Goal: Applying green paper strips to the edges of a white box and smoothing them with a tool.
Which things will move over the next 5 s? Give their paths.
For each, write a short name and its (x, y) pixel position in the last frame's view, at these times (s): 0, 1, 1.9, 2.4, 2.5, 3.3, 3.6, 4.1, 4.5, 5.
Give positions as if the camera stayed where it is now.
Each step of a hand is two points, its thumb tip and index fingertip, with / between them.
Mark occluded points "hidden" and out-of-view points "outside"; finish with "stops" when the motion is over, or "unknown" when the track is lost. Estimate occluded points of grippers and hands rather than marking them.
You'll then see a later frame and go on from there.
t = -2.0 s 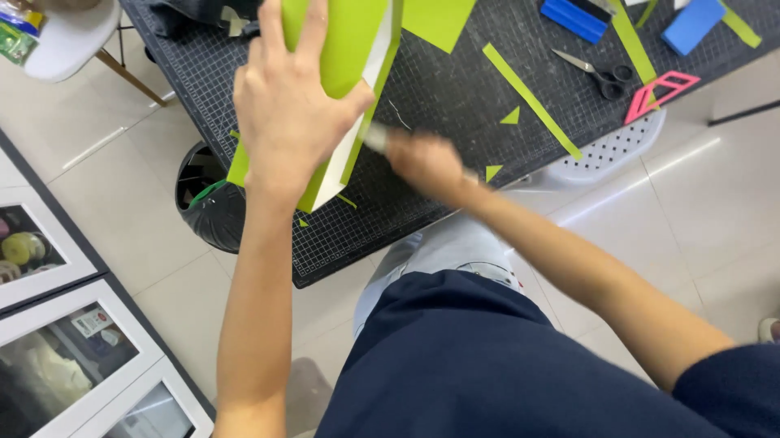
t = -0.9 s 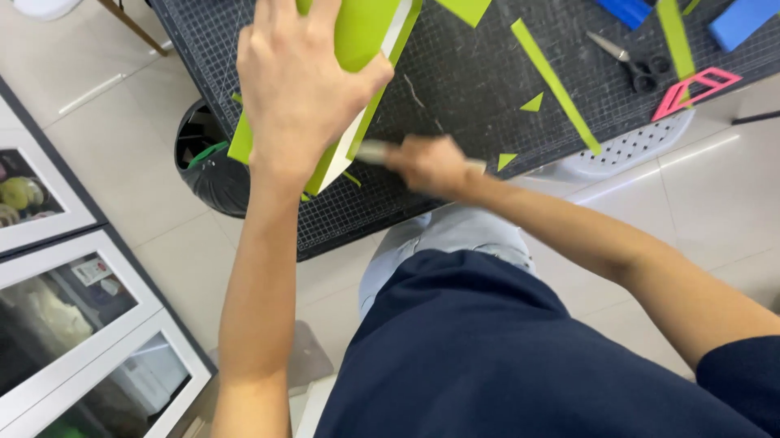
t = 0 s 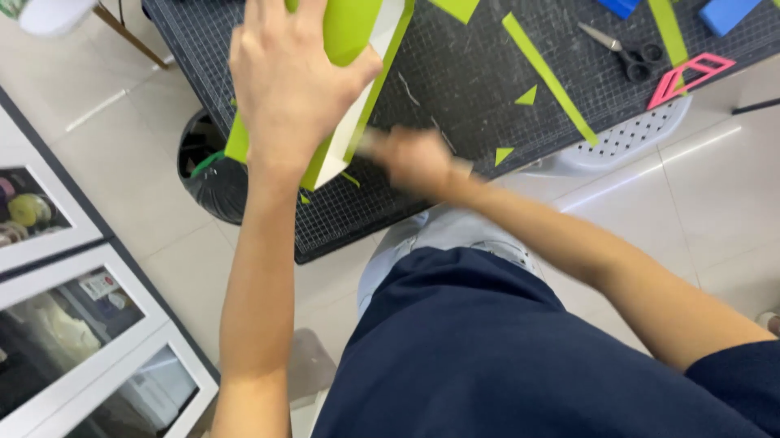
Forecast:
green-covered box with white interior: (347, 55) (339, 40) (347, 39) (323, 59) (323, 59) (321, 73) (322, 72) (322, 70) (321, 66) (322, 44)
white bone folder: (390, 148) (422, 39) (377, 169) (376, 133) (397, 83) (380, 167) (377, 166) (396, 136) (393, 133) (394, 108)
left hand: (368, 51)/outside (366, 64)/outside (370, 52)/outside (208, 200)/(107, 125) (302, 203)/(186, 158) (349, 145)/(290, 129) (352, 147)/(290, 127) (351, 146)/(289, 125) (349, 147)/(287, 124) (336, 147)/(278, 121)
right hand: (391, 156)/(364, 145) (429, 51)/(434, 60) (382, 159)/(390, 160) (372, 136)/(397, 142) (391, 102)/(401, 110) (375, 173)/(372, 168) (376, 172)/(371, 166) (392, 147)/(397, 136) (388, 153)/(390, 137) (402, 111)/(406, 108)

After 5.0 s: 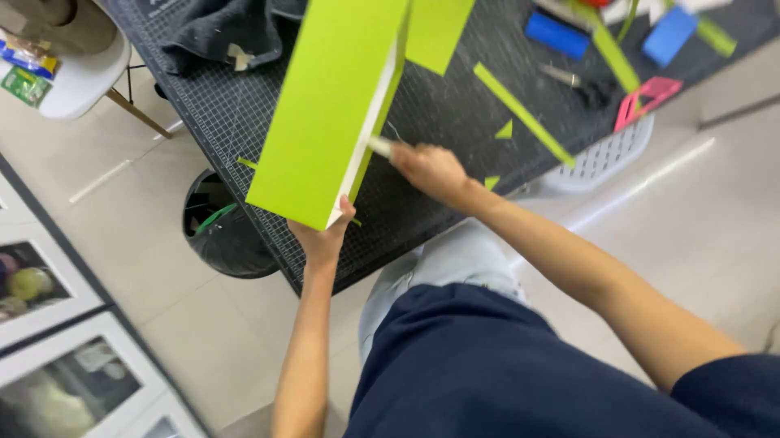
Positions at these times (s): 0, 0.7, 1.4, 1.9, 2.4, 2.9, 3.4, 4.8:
green-covered box with white interior: (329, 103) (334, 96) (339, 119) (351, 127) (356, 125) (358, 127) (359, 111) (334, 112)
white bone folder: (392, 152) (407, 98) (408, 168) (393, 216) (392, 202) (422, 107) (403, 158) (412, 154)
left hand: (344, 189)/(293, 171) (343, 200)/(270, 182) (383, 121)/(323, 71) (397, 120)/(341, 80) (390, 124)/(341, 79) (395, 131)/(341, 76) (391, 135)/(332, 57) (358, 116)/(271, 76)
right hand: (400, 153)/(403, 151) (396, 108)/(406, 110) (411, 175)/(399, 163) (402, 221)/(387, 215) (399, 204)/(385, 186) (426, 126)/(424, 105) (411, 155)/(407, 136) (407, 157)/(394, 139)

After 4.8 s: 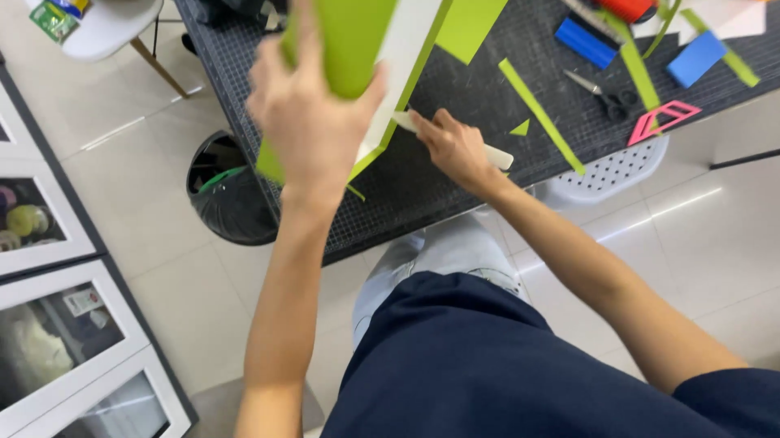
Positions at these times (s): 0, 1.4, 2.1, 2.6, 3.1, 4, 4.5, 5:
green-covered box with white interior: (360, 61) (408, 23) (415, 18) (410, 21) (416, 18) (421, 7) stops
white bone folder: (427, 130) (462, 64) (447, 99) (449, 91) (459, 73) (431, 108) (428, 110) (446, 84)
left hand: (383, 67)/(306, 6) (445, 47)/outside (444, 46)/outside (445, 44)/outside (442, 49)/outside (443, 47)/outside (441, 40)/outside (442, 43)/outside
right hand: (422, 133)/(412, 113) (463, 87)/(459, 70) (452, 95)/(448, 84) (456, 97)/(452, 85) (465, 79)/(465, 78) (441, 107)/(438, 99) (433, 114)/(431, 97) (445, 98)/(441, 87)

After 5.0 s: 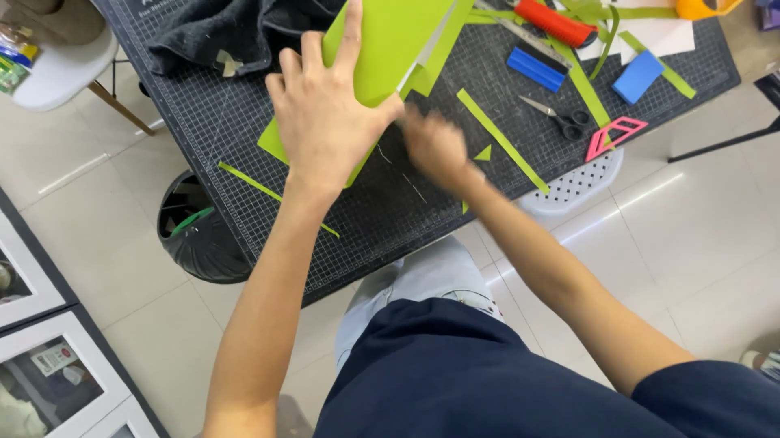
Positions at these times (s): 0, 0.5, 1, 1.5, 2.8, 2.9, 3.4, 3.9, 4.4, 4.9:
green-covered box with white interior: (366, 67) (370, 58) (334, 69) (292, 109) (344, 127) (345, 124) (346, 125) (348, 135) (350, 138) (351, 170)
white bone folder: (408, 119) (425, 82) (439, 81) (551, 157) (455, 91) (459, 96) (466, 81) (471, 92) (405, 227) (472, 123)
left hand: (396, 96)/outside (400, 94)/outside (352, 50)/outside (213, 151)/(251, 152) (332, 217)/(277, 192) (331, 215)/(278, 192) (333, 217)/(279, 192) (363, 232)/(350, 199) (339, 212)/(334, 213) (426, 202)/(423, 185)
right hand: (409, 133)/(404, 122) (429, 93)/(427, 90) (448, 90)/(442, 78) (539, 150)/(553, 130) (470, 104)/(462, 89) (474, 96)/(460, 90) (475, 99)/(466, 83) (483, 106)/(478, 77) (418, 230)/(400, 225) (473, 156)/(483, 127)

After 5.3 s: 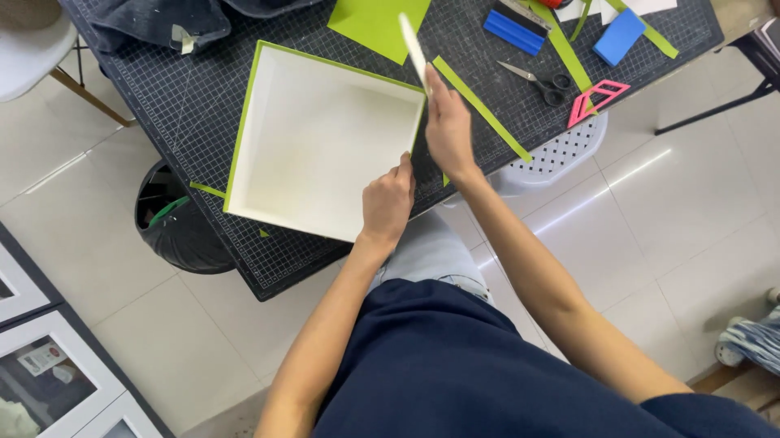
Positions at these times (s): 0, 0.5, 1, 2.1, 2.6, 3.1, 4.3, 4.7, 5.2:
green-covered box with white interior: (327, 144) (325, 146) (321, 152) (292, 165) (297, 161) (311, 142) (321, 151) (230, 106) (261, 93)
white bone folder: (422, 67) (420, 67) (387, 172) (434, 156) (420, 142) (243, 231) (540, 71) stops
green paper sheet: (380, 22) (380, 22) (380, 22) (380, 22) (380, 22) (380, 22) (380, 22) outside (515, 4)
left hand: (408, 173)/(406, 153) (410, 172)/(406, 152) (347, 253)/(339, 223) (388, 196)/(393, 180) (391, 198)/(395, 178) (368, 221)/(371, 232) (252, 159)/(231, 136) (245, 210)/(187, 223) (291, 180)/(253, 176)
right hand: (440, 90)/(439, 61) (436, 94)/(440, 61) (422, 187)/(397, 175) (427, 181)/(440, 153) (429, 169)/(425, 147) (272, 224)/(238, 230) (481, 31)/outside outside outside/(515, 7)

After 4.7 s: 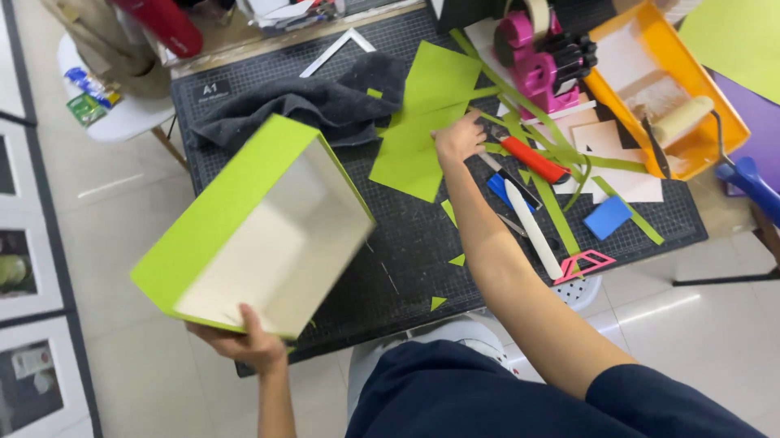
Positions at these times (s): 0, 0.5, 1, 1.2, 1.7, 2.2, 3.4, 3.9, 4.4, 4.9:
green-covered box with white interior: (256, 231) (286, 214) (287, 229) stops
green paper sheet: (424, 122) (487, 204) (405, 262) (407, 283) (383, 329) (357, 363) (363, 235) (366, 234) (367, 232) (359, 243)
wider green paper strip: hidden hidden (372, 212) (372, 212) (382, 211) (486, 189) (476, 168) stops
left hand: (244, 302)/(196, 304) (293, 278)/(264, 267) (365, 292)/(372, 267) (360, 311)/(356, 277) (366, 347)/(346, 310) (340, 360)/(339, 322) (312, 289)/(283, 282) (305, 289)/(300, 284) (299, 288)/(299, 281) (299, 292)/(297, 281)
right hand: (433, 133)/(477, 114) (519, 186)/(502, 188) (478, 254)/(454, 247) (480, 269)/(457, 268) (423, 248)/(420, 234) (448, 259)/(430, 210) (368, 267)/(377, 253) (369, 267)/(376, 251) (369, 267)/(377, 252) (394, 214)/(398, 210)

